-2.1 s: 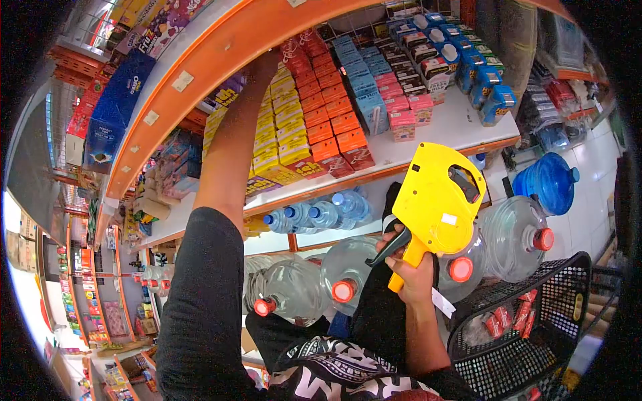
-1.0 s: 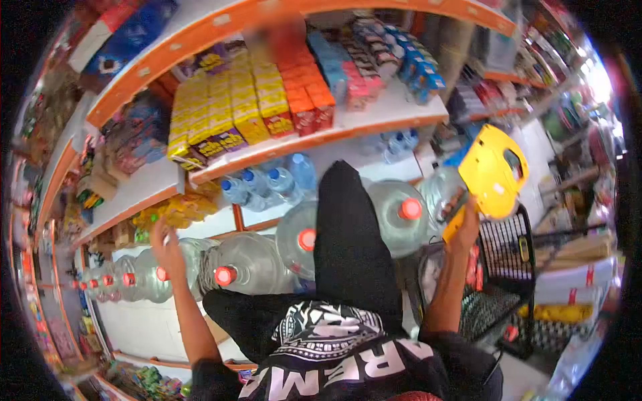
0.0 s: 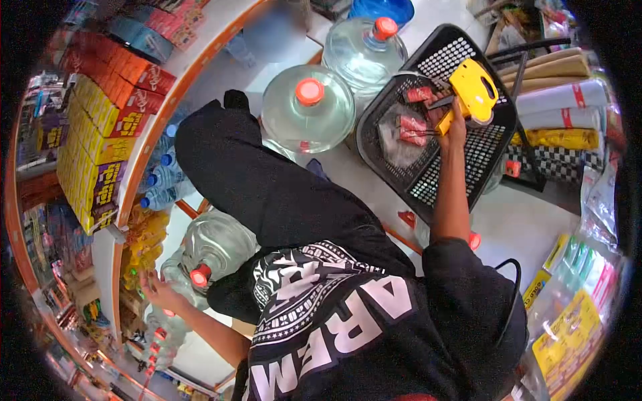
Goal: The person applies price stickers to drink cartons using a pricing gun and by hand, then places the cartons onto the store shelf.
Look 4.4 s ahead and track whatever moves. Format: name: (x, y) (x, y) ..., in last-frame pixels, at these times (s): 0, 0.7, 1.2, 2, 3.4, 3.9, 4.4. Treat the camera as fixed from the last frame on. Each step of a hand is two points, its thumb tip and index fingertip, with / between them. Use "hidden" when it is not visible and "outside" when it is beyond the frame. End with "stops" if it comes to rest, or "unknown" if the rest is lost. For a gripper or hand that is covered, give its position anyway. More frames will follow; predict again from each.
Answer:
yellow pricing gun: (471, 92) (440, 137) (437, 132) (437, 126) (386, 18) (188, 79) hidden
red Tehbotol carton: (412, 130) (412, 130) (408, 125) (409, 114) (312, 105) (210, 192) (216, 186)
left hand: (150, 275)/(141, 269) (166, 242)/(156, 233) (171, 238)/(162, 230) (174, 235)/(168, 227) (252, 188)/(239, 159) (209, 238)/(200, 212) (241, 218)/(201, 212)
right hand: (456, 100)/(448, 93) (419, 130)/(418, 130) (415, 122)/(414, 124) (413, 115)/(412, 116) (338, 137)/(339, 83) (232, 204)/(204, 127) (466, 62)/(470, 15)

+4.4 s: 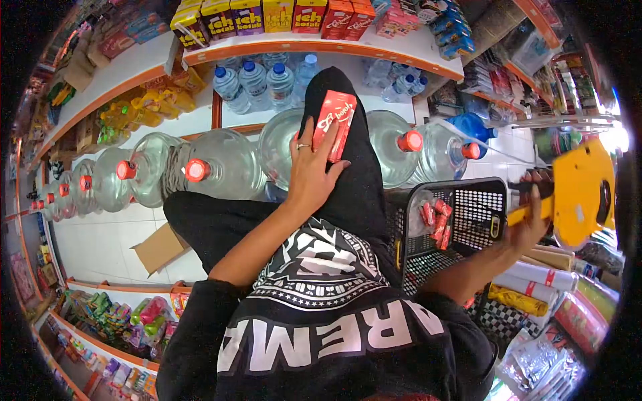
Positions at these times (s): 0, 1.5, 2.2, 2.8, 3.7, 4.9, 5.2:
yellow pricing gun: (580, 195) (406, 121) (410, 128) (425, 124) (439, 127) stops
red Tehbotol carton: (333, 124) (344, 127) (341, 130) (345, 127) stops
left hand: (340, 160)/(335, 124) (334, 113)/(335, 98) (341, 110)/(350, 110) (332, 109)/(328, 107) (343, 95)/(339, 88) (340, 81)/(345, 73) (349, 87)/(345, 81)
right hand: (531, 189)/(542, 176) (402, 180)/(394, 160) (402, 190)/(396, 160) (412, 184)/(408, 157) (424, 177)/(421, 156) stops

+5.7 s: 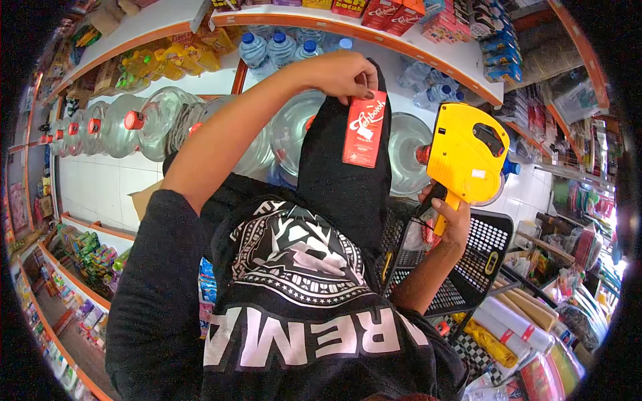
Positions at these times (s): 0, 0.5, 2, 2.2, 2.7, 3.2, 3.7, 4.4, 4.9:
yellow pricing gun: (466, 156) (464, 156) (482, 165) (481, 162) (479, 161) (475, 159) (476, 159) (485, 166) (510, 193)
red Tehbotol carton: (364, 129) (365, 129) outside outside outside stops
left hand: (372, 94)/(368, 92) (368, 96)/(372, 99) outside outside outside outside outside outside (210, 90)/(216, 80)
right hand: (436, 203)/(437, 179) (434, 204)/(439, 179) (460, 189)/(466, 176) (460, 185)/(464, 173) (458, 184)/(463, 173) (456, 182)/(458, 171) (457, 182)/(460, 170) (454, 187)/(459, 177) (485, 202)/(478, 192)

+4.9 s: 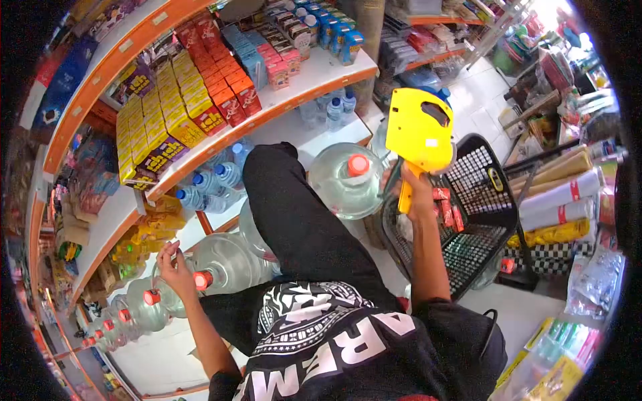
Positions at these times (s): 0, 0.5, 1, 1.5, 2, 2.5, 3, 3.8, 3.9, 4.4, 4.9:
yellow pricing gun: (419, 132) (485, 201) (457, 228) (445, 210) (454, 212) (492, 177) (354, 163) (423, 150) (457, 139) (470, 155) (316, 136)
red Tehbotol carton: hidden (427, 207) (427, 207) (429, 203) (430, 199) (452, 171) (297, 229) (269, 218) (272, 213) (272, 215) (205, 155)
left hand: (178, 252)/(176, 243) (196, 243)/(194, 236) (220, 236)/(220, 228) (226, 244)/(226, 235) (224, 240)/(225, 231) (322, 195)/(330, 183) (269, 196)/(289, 181) (262, 194)/(247, 206) (263, 191)/(250, 206) (263, 197)/(250, 204) (180, 150)/(179, 157)
right hand: (405, 162)/(396, 161) (467, 203)/(466, 201) (445, 217)/(442, 216) (432, 201)/(428, 201) (437, 202)/(436, 201) (459, 199)/(460, 184) (345, 242)/(324, 183) (411, 213)/(392, 178) (439, 205)/(424, 170) (444, 226)/(432, 186) (315, 201)/(301, 180)

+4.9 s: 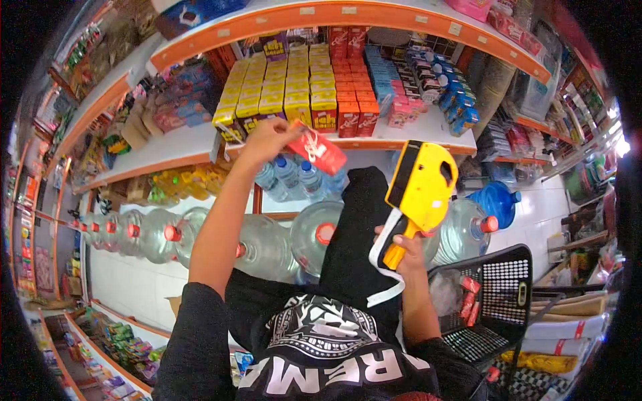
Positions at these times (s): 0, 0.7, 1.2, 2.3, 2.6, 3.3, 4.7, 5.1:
yellow pricing gun: (421, 188) (421, 183) (416, 181) (448, 200) (509, 282) (486, 291) (482, 294) (479, 299)
red Tehbotol carton: (317, 149) (346, 47) (342, 48) hidden hidden hidden hidden hidden
left hand: (300, 131)/(292, 136) (350, 34)/(342, 20) (345, 40)/(342, 22) (306, 106)/(311, 95) (237, 161)/(235, 149) (233, 218)/(231, 210) (224, 241)/(222, 233) (221, 240)/(220, 233)
right hand: (395, 240)/(389, 217) (403, 221)/(392, 210) (398, 221)/(387, 210) (421, 236)/(416, 216) (483, 278)/(483, 271) (472, 280)/(473, 282) (476, 275)/(475, 272) (474, 282)/(473, 277)

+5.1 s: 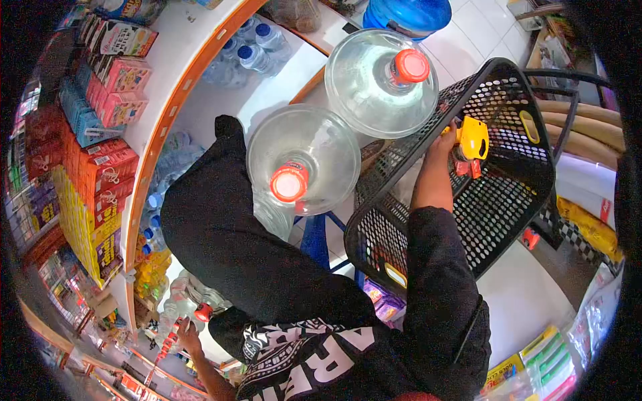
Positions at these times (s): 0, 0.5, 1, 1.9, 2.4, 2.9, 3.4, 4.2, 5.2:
yellow pricing gun: (471, 139) (506, 177) outside outside outside (187, 353) (206, 323) (204, 340) (214, 336)
red Tehbotol carton: hidden (467, 153) (348, 373) (191, 324) (187, 302) (216, 294) (212, 297) (199, 337) (208, 344)
left hand: (190, 324)/(186, 318) (188, 318)/(184, 312) (184, 349)/(202, 318) (192, 355)/(178, 339) (177, 330)/(193, 328) (206, 317)/(231, 319) (216, 328)/(227, 318) (177, 359)/(179, 349) (176, 360)/(186, 361)
right hand: (451, 120)/(446, 113) (464, 174)/(469, 167) (385, 399)/(383, 395) outside/(191, 364) (245, 390)/(190, 352) (251, 355)/(224, 335) (263, 348)/(243, 330) (260, 364)/(233, 343) (260, 353)/(234, 341)

